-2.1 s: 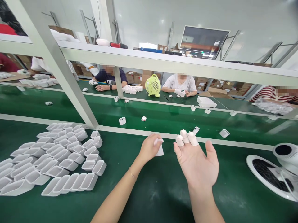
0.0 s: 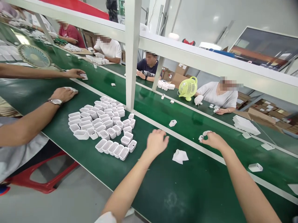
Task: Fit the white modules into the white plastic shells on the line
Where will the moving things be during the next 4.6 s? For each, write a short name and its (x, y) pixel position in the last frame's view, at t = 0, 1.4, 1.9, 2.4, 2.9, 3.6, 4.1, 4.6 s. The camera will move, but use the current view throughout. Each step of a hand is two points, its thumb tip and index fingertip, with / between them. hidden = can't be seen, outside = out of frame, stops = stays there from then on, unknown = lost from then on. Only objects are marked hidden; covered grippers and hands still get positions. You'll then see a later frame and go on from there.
white plastic shell: (129, 136) (196, 193) (200, 209) (206, 213) (207, 212) (207, 213) (206, 209) (204, 222)
left hand: (164, 136)/(164, 136) (190, 201)/(199, 187) (195, 211)/(208, 199) (199, 212)/(211, 204) (199, 210)/(210, 200) (206, 221)/(212, 201) (197, 222)/(204, 194) outside/(211, 212)

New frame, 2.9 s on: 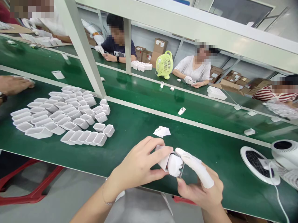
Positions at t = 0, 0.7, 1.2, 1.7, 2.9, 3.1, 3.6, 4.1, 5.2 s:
white circuit module: (174, 165) (169, 161) (158, 156) (161, 169) (167, 138) (158, 114) (160, 102) (163, 102) (163, 102)
white plastic shell: (164, 159) (167, 161) (157, 156) (159, 167) (166, 139) (158, 116) (160, 103) (163, 103) (163, 103)
left hand: (164, 162)/(172, 151) (172, 169)/(175, 153) (156, 170)/(168, 149) (159, 179)/(175, 161) (163, 147)/(168, 135) (160, 118)/(159, 114) (159, 103)/(158, 102) (140, 106)/(138, 105) (138, 107)/(140, 105)
right hand: (178, 173)/(192, 159) (170, 157)/(171, 135) (167, 173)/(167, 152) (162, 170)/(156, 166) (176, 143)/(171, 133) (176, 130)/(177, 122) (166, 131)/(166, 124) (154, 120)/(152, 116) unknown

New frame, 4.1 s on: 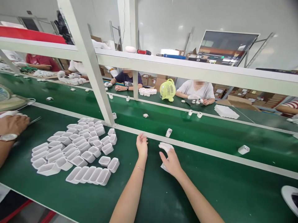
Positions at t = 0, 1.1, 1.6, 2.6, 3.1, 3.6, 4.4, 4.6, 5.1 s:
white circuit module: (146, 115) hidden (161, 157) outside outside outside hidden hidden hidden
white plastic shell: hidden hidden hidden (149, 196) outside outside outside outside (178, 208)
left hand: (146, 134)/(145, 133) (144, 135)/(146, 133) (130, 165)/(136, 156) (147, 207)/(149, 189) outside outside outside/(210, 222) outside/(211, 222) outside/(185, 195)

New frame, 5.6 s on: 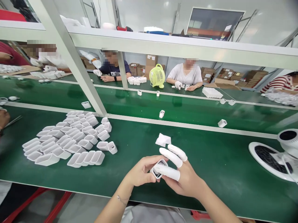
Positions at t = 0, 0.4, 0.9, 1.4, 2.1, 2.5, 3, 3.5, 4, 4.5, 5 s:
white circuit module: (159, 168) (158, 168) (156, 174) (161, 173) (159, 172) (165, 172) (164, 171) (162, 173) (156, 163) (153, 164) (154, 158)
white plastic shell: (158, 169) (156, 168) (154, 174) (157, 172) (151, 171) (149, 169) (152, 169) (156, 173) (155, 163) (152, 163) (152, 157)
left hand: (157, 182)/(169, 167) (157, 182)/(167, 162) (158, 198)/(165, 167) (165, 189)/(167, 163) (157, 177)/(159, 159) (159, 180)/(158, 157) (163, 180)/(164, 158) (166, 187)/(166, 161) (155, 177)/(160, 155) (153, 173)/(159, 157) (155, 160)/(158, 149)
right hand: (166, 171)/(158, 169) (167, 174)/(157, 164) (171, 176)/(168, 165) (168, 174)/(165, 166) (167, 173)/(162, 163) (176, 175)/(174, 165) (175, 175)/(170, 166) (167, 175)/(165, 158) (165, 179)/(163, 154) (152, 174)/(150, 167) (155, 163)/(153, 156)

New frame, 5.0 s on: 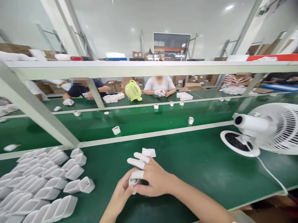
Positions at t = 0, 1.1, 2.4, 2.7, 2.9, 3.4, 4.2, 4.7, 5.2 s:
white circuit module: (134, 180) (148, 123) (165, 113) stops
white plastic shell: (133, 180) (148, 124) (165, 114) stops
left hand: (135, 182)/(140, 168) (148, 121)/(148, 122) unknown
right hand: (136, 187)/(135, 178) (154, 141)/(151, 140) (152, 143)/(156, 141) (153, 143)/(156, 143) (154, 142)/(156, 144) (149, 147)/(150, 140) (155, 141)/(157, 139) (155, 142)/(157, 132) (143, 140)/(143, 133)

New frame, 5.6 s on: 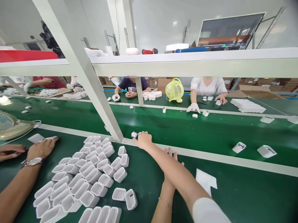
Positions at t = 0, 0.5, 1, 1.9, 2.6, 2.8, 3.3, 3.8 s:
white circuit module: (134, 134) hidden hidden (217, 204) (214, 199) (216, 201) hidden hidden
white plastic shell: (120, 175) (120, 175) (120, 175) (120, 175) (120, 175) (131, 176) (199, 189) (236, 209)
left hand: (181, 164)/(176, 152) (184, 162)/(179, 154) (180, 162)/(177, 155) (117, 183)/(117, 180) (130, 175)/(124, 177) (140, 177)/(132, 175) (203, 204)/(205, 183) (228, 212)/(252, 196)
right hand: (135, 139)/(139, 137) (140, 134)/(143, 131) (163, 137)/(165, 133) (205, 185)/(198, 167) (203, 190)/(199, 178) (202, 191)/(200, 182) (255, 196)/(225, 160) unknown

